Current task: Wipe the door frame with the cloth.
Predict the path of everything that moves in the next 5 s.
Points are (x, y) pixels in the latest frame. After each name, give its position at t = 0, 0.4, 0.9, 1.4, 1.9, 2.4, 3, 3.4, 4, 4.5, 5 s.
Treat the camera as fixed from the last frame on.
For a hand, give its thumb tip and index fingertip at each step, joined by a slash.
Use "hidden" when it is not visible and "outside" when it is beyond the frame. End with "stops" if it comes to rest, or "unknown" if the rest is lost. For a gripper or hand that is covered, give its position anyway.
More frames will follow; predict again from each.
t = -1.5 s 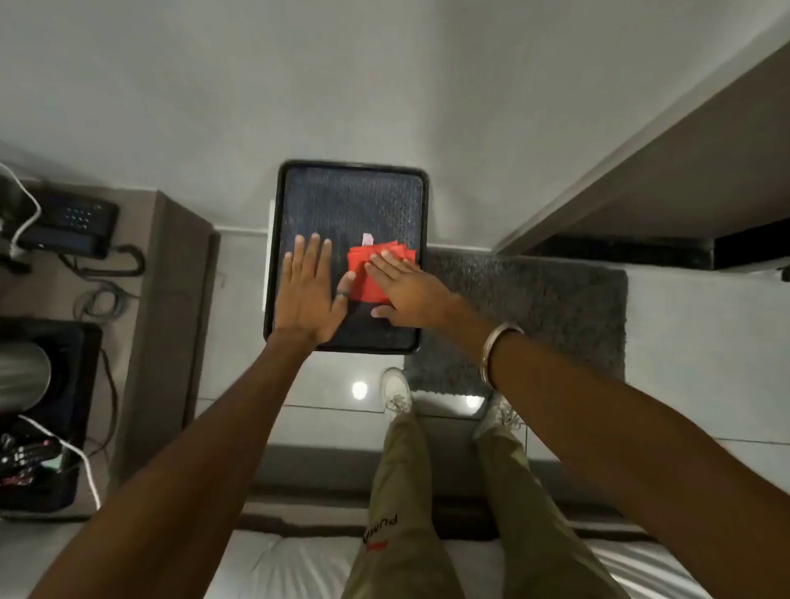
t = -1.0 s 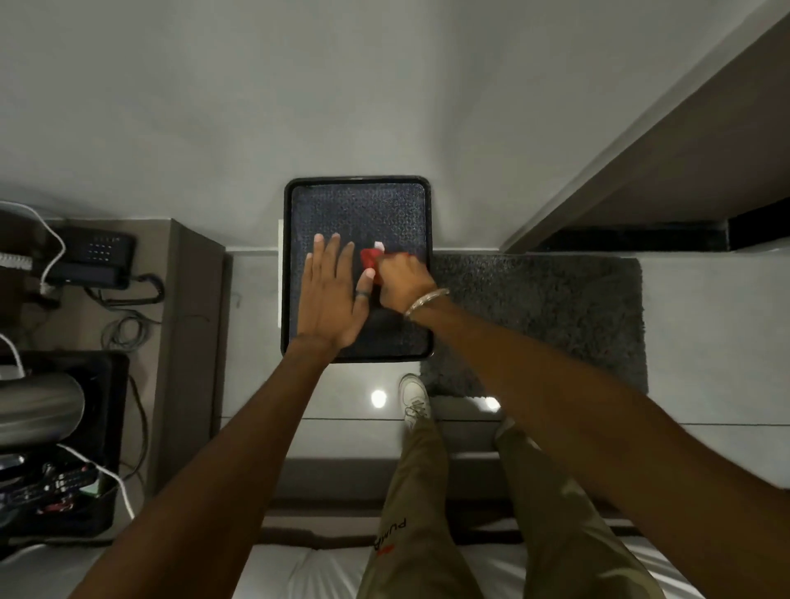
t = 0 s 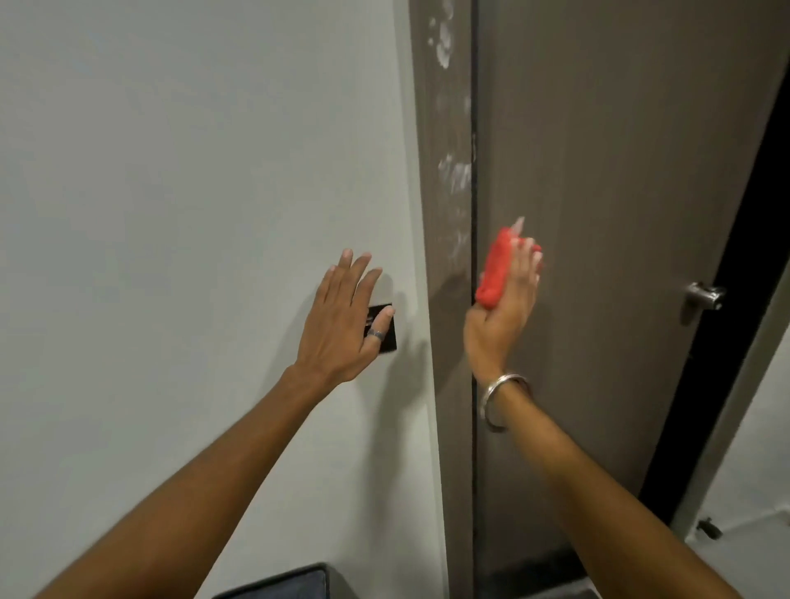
red cloth: (501, 267) (458, 268) (455, 216) (452, 179) (454, 125) (452, 88) (451, 121) (452, 180) outside outside outside
left hand: (387, 291)/(373, 253) (385, 257)/(370, 208) (390, 216)/(369, 163) (377, 169)/(358, 114) (380, 166)/(358, 112) (389, 149)/(362, 92) (389, 148)/(361, 93) (381, 127)/(354, 67) (383, 58)/outside outside outside
right hand: (470, 282)/(493, 230) (425, 289)/(439, 249) (429, 244)/(436, 200) (426, 213)/(431, 169) (418, 150)/(430, 100) (417, 118)/(428, 66) (420, 151)/(430, 106) (418, 194)/(424, 145) (409, 7)/outside outside outside

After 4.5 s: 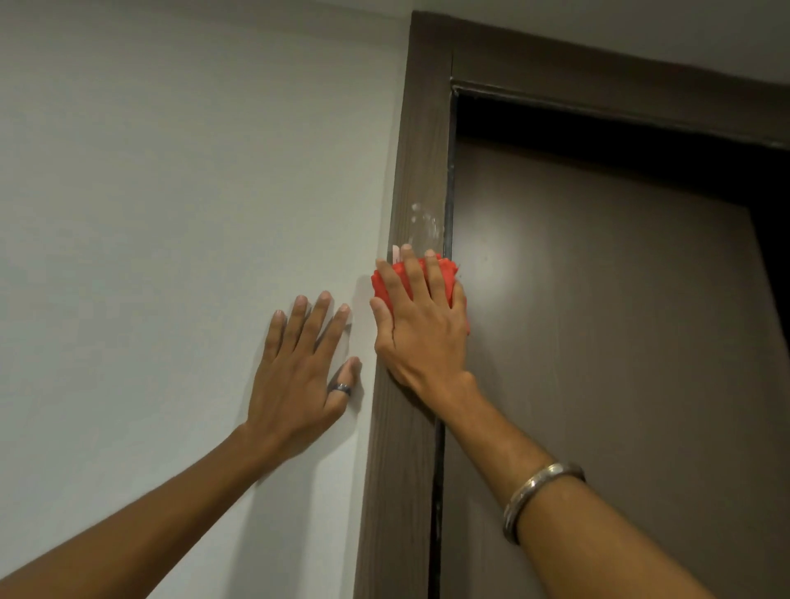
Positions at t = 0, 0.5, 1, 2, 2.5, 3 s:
red cloth: (417, 288) (425, 194) (427, 168) (413, 386) (399, 518) outside
left hand: (349, 360)/(337, 305) (354, 308)/(338, 258) (364, 266)/(351, 216) (342, 444)/(327, 386) (304, 563)/(303, 487) outside
right hand: (379, 296)/(390, 253) (388, 199)/(406, 164) (391, 163)/(405, 131) (367, 393)/(394, 347) (350, 532)/(376, 468) outside

